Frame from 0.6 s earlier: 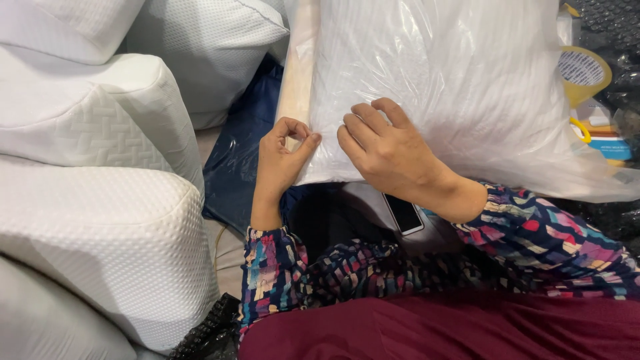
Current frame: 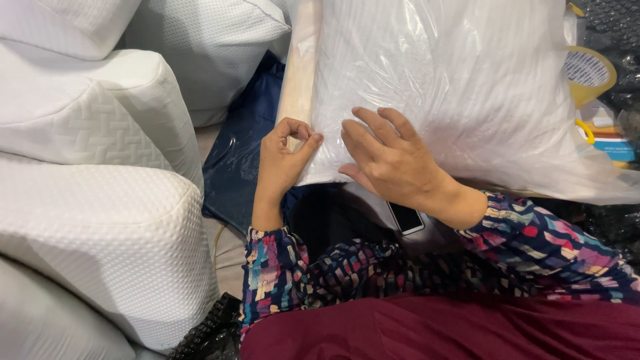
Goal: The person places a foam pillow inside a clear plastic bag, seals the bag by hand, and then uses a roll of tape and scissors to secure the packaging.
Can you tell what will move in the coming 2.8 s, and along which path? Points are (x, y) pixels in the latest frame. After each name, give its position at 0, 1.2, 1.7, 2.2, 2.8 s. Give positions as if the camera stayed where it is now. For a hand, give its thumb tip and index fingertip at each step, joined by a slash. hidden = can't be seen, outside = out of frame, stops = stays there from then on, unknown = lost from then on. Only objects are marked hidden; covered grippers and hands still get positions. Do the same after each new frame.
white pillow in clear plastic bag: (445, 75) (460, 61) (499, 57) (495, 53) (476, 61)
left hand: (323, 135)/(307, 141) (408, 160)/(379, 116) (537, 159)/(538, 159) (596, 216)/(582, 162) (586, 173)/(588, 166)
right hand: (340, 160)/(351, 137) (515, 159)/(525, 130) (623, 208)/(611, 173) outside/(617, 208) (604, 168)/(630, 170)

